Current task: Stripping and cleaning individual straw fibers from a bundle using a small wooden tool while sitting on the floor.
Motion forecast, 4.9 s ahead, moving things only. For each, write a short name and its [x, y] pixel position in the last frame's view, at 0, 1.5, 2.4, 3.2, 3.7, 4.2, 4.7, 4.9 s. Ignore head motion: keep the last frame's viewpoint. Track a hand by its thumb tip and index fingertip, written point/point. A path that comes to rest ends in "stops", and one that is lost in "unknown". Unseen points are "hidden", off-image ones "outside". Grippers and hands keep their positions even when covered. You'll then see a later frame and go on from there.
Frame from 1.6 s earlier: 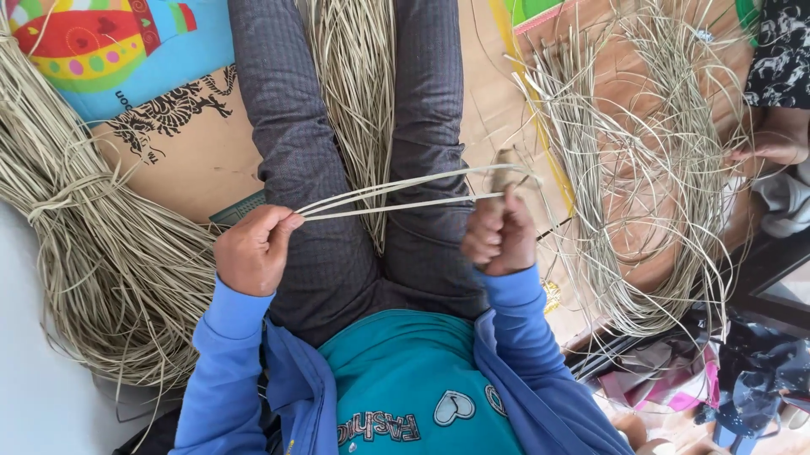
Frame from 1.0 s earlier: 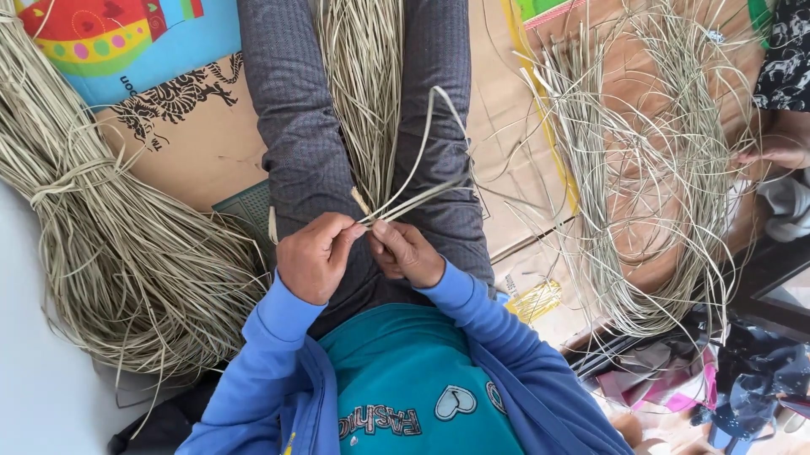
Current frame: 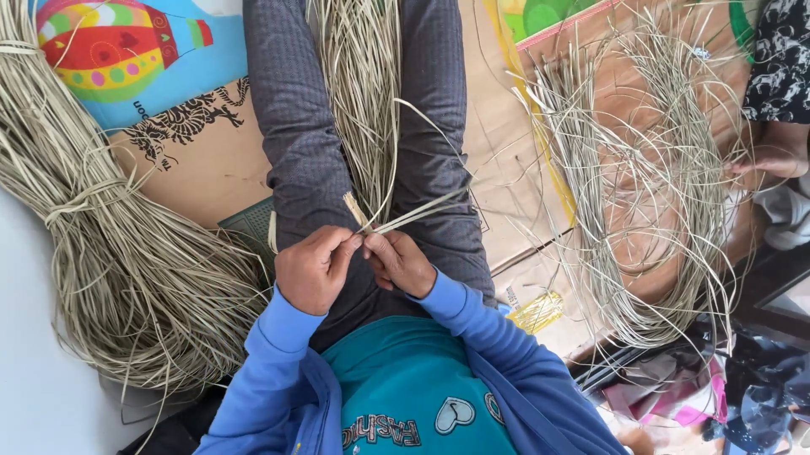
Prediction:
small flat wooden scraper: [368, 227] [458, 184] [387, 204] [413, 255] [415, 222] [472, 154] [485, 184] [392, 235]
small bunch of straw strands: [366, 230] [282, 246] [374, 222] [358, 222] [386, 242] [372, 269] [361, 255] [375, 256]
left hand: [361, 234]/[353, 246] [234, 265]/[229, 260] [375, 222]/[373, 224] [355, 219]/[355, 237] [381, 239]/[376, 251] [368, 273]/[362, 279] [351, 261]/[347, 265] [368, 262]/[367, 265]
right hand: [373, 237]/[367, 260] [466, 185]/[458, 210] [389, 210]/[384, 227] [416, 259]/[411, 283] [403, 211]/[403, 222] [468, 147]/[477, 168] [481, 172]/[490, 163] [387, 234]/[392, 234]

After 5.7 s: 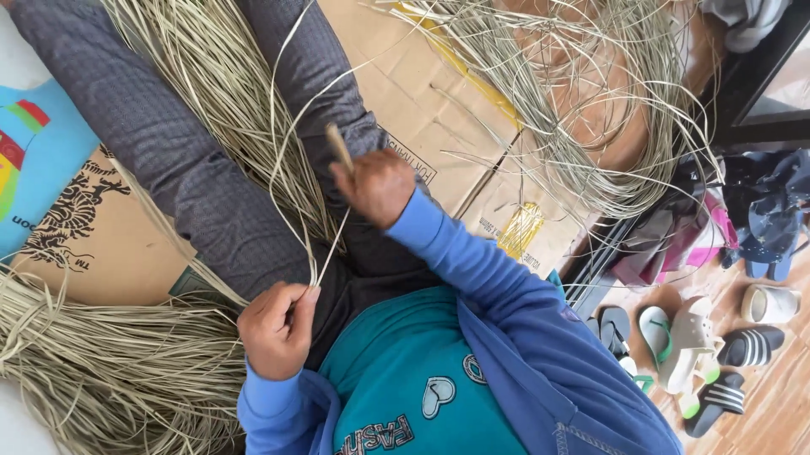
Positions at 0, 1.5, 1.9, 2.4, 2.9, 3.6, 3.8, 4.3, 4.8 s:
small flat wooden scraper: [347, 162] [352, 237] [333, 223] [322, 242] [419, 120] [335, 204] [376, 158] [446, 114] [306, 255]
small bunch of straw strands: [315, 283] [314, 270] [323, 273] [323, 271] [300, 297] [312, 292] [302, 311] [262, 321] [304, 295]
left hand: [314, 285]/[316, 302] [313, 275]/[319, 287] [318, 279]/[322, 293] [317, 277]/[319, 293] [281, 305]/[279, 331] [298, 297]/[296, 319] [278, 316]/[279, 339] [254, 321]/[260, 343] [294, 294]/[286, 323]
right hand: [336, 166]/[362, 178] [337, 234]/[312, 258] [319, 228]/[326, 245] [302, 248]/[335, 256] [412, 121]/[433, 139] [316, 209]/[350, 216] [358, 163]/[386, 170] [427, 106]/[442, 128] [285, 268]/[315, 281]

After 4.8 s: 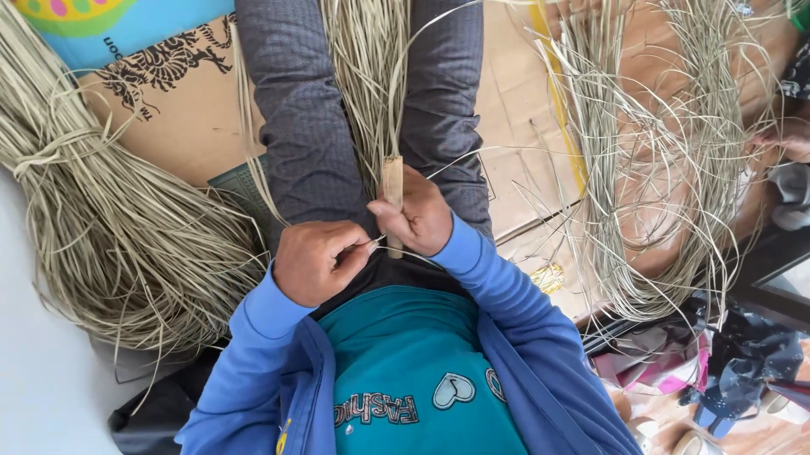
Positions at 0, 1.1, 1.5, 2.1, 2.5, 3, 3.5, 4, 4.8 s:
small flat wooden scraper: [394, 205] [554, 134] [429, 199] [533, 125] [460, 200] [454, 161] [553, 148] [413, 199] [377, 217]
small bunch of straw strands: [377, 240] [308, 256] [381, 244] [323, 244] [364, 220] [358, 238] [306, 237] [349, 213] [369, 225]
left hand: [372, 235]/[353, 258] [301, 256]/[293, 284] [377, 236]/[357, 262] [321, 243]/[309, 266] [362, 217]/[352, 239] [355, 235]/[343, 260] [297, 245]/[293, 254] [334, 213]/[336, 228] [362, 221]/[349, 243]
right hand: [373, 207]/[387, 232] [545, 119]/[548, 150] [408, 195]/[406, 203] [519, 117]/[533, 141] [440, 186]/[433, 201] [437, 151]/[458, 175] [550, 133]/[545, 163] [413, 209]/[417, 197] [378, 218]/[381, 238]

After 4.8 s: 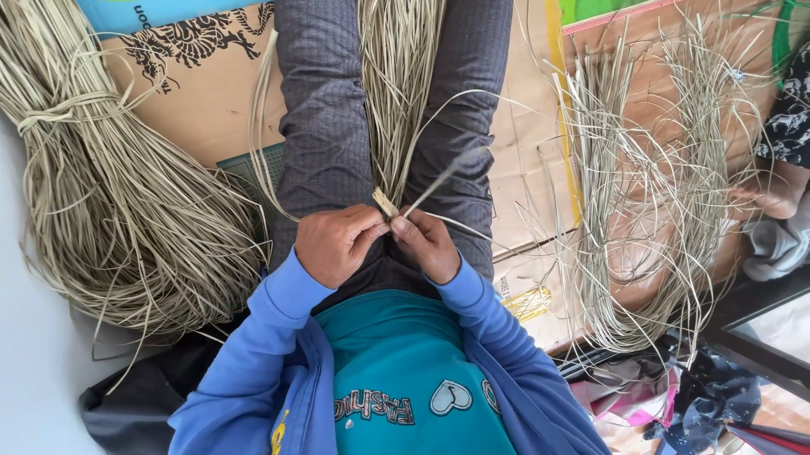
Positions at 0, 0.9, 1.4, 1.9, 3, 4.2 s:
small flat wooden scraper: [396, 217] [446, 212] [382, 216] [434, 223] [380, 217] [459, 201]
small bunch of straw strands: [390, 224] [350, 206] [377, 224] [364, 222] [375, 214] [343, 201]
left hand: [388, 218]/[372, 237] [345, 207]/[344, 216] [372, 219]/[367, 231] [359, 218]/[344, 233] [367, 214]/[362, 231] [338, 204]/[333, 216]
right hand: [398, 218]/[396, 239] [455, 222]/[442, 228] [389, 217]/[384, 236] [448, 218]/[445, 251] [387, 220]/[382, 239] [458, 211]/[455, 222]

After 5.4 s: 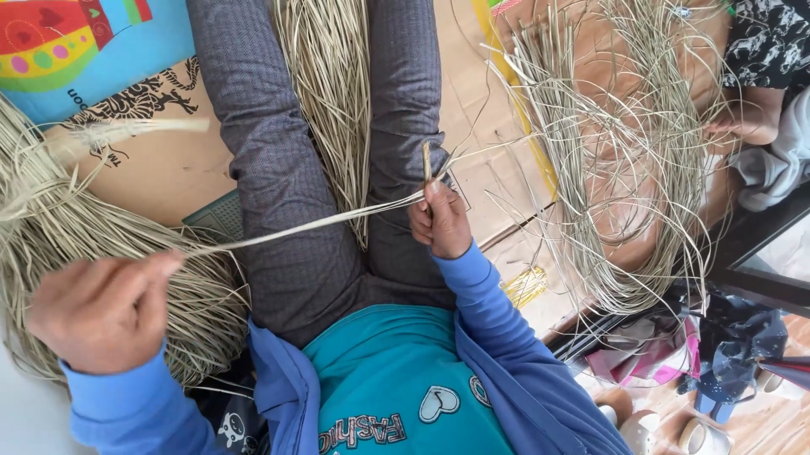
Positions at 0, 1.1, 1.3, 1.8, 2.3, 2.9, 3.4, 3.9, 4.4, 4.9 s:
small flat wooden scraper: [428, 181] [422, 230] [399, 224] [385, 211] [409, 175] [408, 198] [449, 136] [584, 113] [380, 202] [531, 107]
small bunch of straw strands: [228, 246] [346, 206] [360, 215] [370, 229] [388, 240] [381, 244] [355, 277] [323, 273] [377, 264] [330, 285]
left hand: [162, 242]/[167, 251] [346, 212]/[344, 221] [356, 219]/[353, 225] [365, 233]/[364, 236] [384, 243]/[376, 253] [372, 250]/[370, 251] [357, 285]/[355, 286] [312, 283]/[314, 282] [369, 270]/[367, 272] [318, 292]/[321, 296]
right hand: [431, 183]/[424, 204] [408, 235]/[392, 245] [395, 221]/[368, 221] [372, 217]/[370, 223] [398, 168]/[416, 162] [404, 205]/[400, 193] [438, 138]/[451, 143] [574, 103]/[559, 118] [364, 201]/[380, 195] [515, 108]/[543, 89]

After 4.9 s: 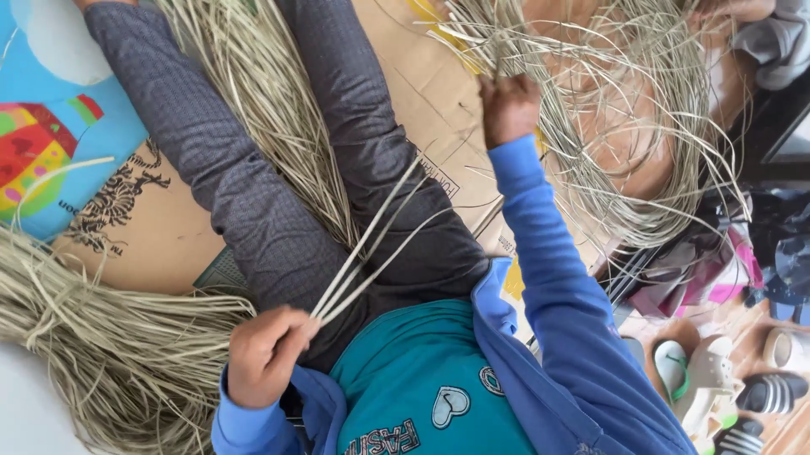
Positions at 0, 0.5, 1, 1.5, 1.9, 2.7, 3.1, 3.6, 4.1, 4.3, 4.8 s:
small flat wooden scraper: [494, 73] [370, 236] [383, 223] [366, 232] [411, 118] [365, 236] [357, 172] [480, 50] [359, 230] [344, 222] [407, 128]
small bunch of straw strands: [320, 316] [373, 268] [371, 260] [372, 268] [358, 312] [353, 276] [353, 277] [306, 292] [359, 264] [354, 261] [350, 308]
left hand: [310, 325]/[314, 329] [370, 264]/[368, 285] [370, 266]/[368, 279] [374, 268]/[370, 283] [359, 318]/[356, 324] [348, 286]/[344, 289] [348, 289]/[344, 294] [298, 311]/[295, 314] [353, 275]/[350, 271] [353, 272]/[350, 270] [341, 333]/[334, 342]
right hand: [478, 80]/[499, 51] [357, 243]/[363, 256] [371, 227]/[362, 238] [350, 237]/[362, 240] [403, 114]/[420, 123] [352, 253]/[341, 254] [349, 183]/[355, 166] [469, 49]/[487, 62] [348, 245]/[343, 251] [330, 245]/[346, 245] [395, 132]/[416, 133]

